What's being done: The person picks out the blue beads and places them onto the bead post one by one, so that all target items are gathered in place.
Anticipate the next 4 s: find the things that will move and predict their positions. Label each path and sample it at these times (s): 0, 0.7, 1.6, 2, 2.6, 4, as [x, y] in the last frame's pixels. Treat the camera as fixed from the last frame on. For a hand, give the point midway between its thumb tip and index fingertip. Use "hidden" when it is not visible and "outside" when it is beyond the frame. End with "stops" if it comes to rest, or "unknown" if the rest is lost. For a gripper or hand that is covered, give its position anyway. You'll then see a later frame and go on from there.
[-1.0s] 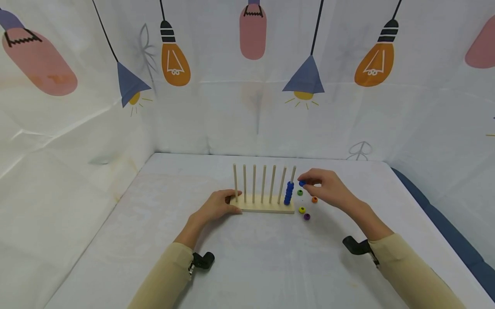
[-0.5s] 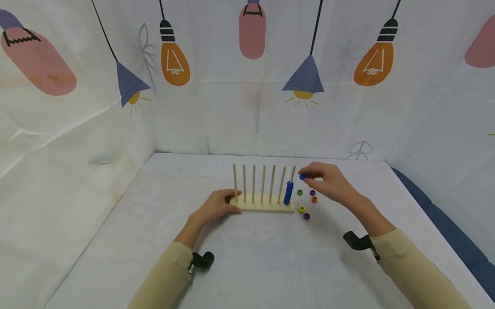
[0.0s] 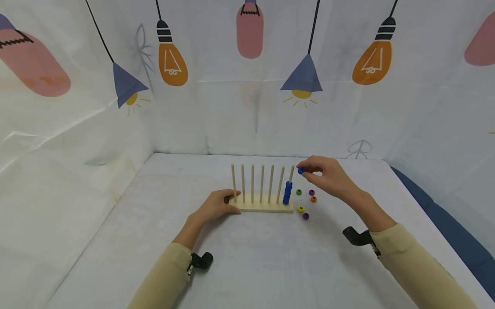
blue bead: [301, 171] [297, 159] [292, 165] [292, 166] [291, 168] [288, 179]
right hand: [302, 172] [299, 161] [292, 166] [292, 167] [292, 169] [290, 182]

